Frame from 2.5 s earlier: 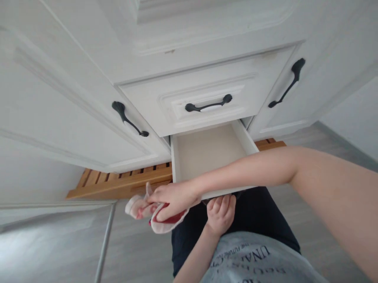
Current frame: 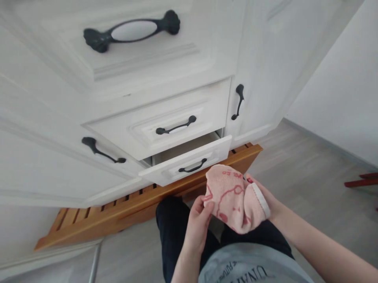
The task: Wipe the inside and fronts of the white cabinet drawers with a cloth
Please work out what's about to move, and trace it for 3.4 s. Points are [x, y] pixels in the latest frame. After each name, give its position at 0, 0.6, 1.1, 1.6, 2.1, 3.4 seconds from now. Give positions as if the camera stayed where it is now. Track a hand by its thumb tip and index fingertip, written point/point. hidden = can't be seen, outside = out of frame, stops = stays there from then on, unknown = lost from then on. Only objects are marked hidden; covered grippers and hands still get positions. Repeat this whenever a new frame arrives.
pink patterned cloth: [235, 198] [212, 205] [218, 209] [222, 215] [207, 211] [205, 144]
left hand: [213, 204]/[212, 203] [198, 206]/[198, 202] [200, 210]/[191, 197] [215, 219]/[215, 202] [201, 207]/[203, 206] [190, 172]/[191, 158]
right hand: [240, 178]/[221, 187] [226, 207]/[218, 210] unknown

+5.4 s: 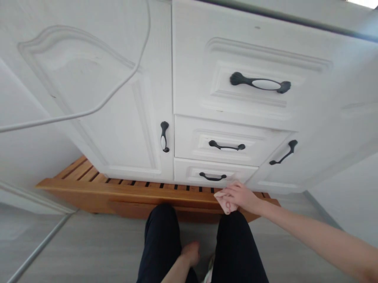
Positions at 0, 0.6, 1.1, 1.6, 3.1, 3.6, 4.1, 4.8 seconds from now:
pink patterned cloth: hidden [180, 183] [224, 189] [223, 194] [235, 192] [180, 185] [260, 205] [256, 241]
left hand: [201, 259]/[199, 251] [202, 254]/[199, 248] [201, 258]/[198, 252] [200, 262]/[198, 255] [199, 261]/[197, 253] [201, 261]/[198, 253] [204, 250]/[208, 240] [241, 246]/[234, 225]

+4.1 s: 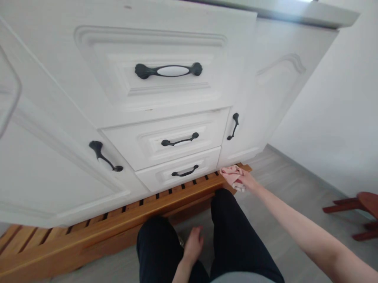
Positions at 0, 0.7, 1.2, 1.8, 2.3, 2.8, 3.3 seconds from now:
pink patterned cloth: [233, 177] [230, 212] [230, 233] [220, 219] [220, 222] [265, 226] [230, 195]
left hand: [203, 237]/[204, 227] [219, 223]/[211, 208] [206, 223]/[208, 217] [208, 207]/[207, 200] [209, 192]/[212, 187] [234, 191]/[238, 185] [194, 202]/[196, 194]
right hand: [232, 175]/[228, 173] [234, 198]/[224, 189] [236, 229]/[219, 208] [241, 214]/[236, 198] [227, 192]/[214, 204] unknown

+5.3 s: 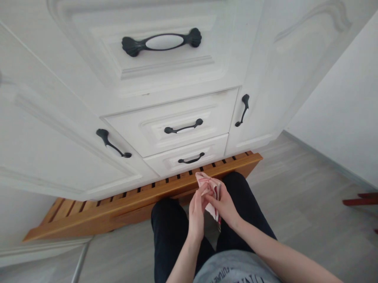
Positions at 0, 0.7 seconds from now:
pink patterned cloth: [210, 193] [230, 209]
left hand: [199, 191]/[206, 184] [216, 204]/[215, 201]
right hand: [207, 194]/[210, 181] [235, 195]/[217, 199]

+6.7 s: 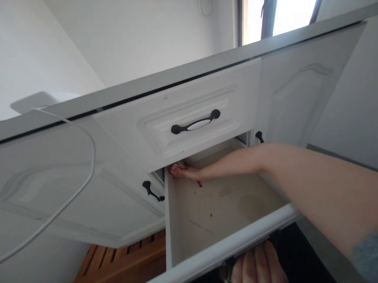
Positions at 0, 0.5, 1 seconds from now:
pink patterned cloth: hidden [195, 240] [232, 216]
white drawer with black handle: [239, 240] [243, 243] [248, 239]

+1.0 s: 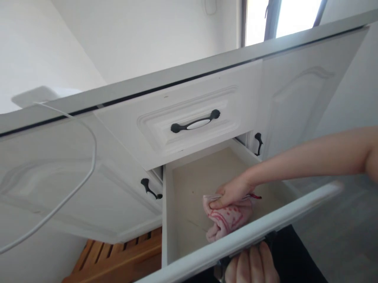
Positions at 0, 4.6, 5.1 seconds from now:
pink patterned cloth: [229, 215] [164, 223] [185, 231]
left hand: [260, 256]/[263, 245] [267, 260]/[266, 248] [267, 256]/[265, 247]
right hand: [208, 211]/[213, 208] [163, 230]/[152, 230] unknown

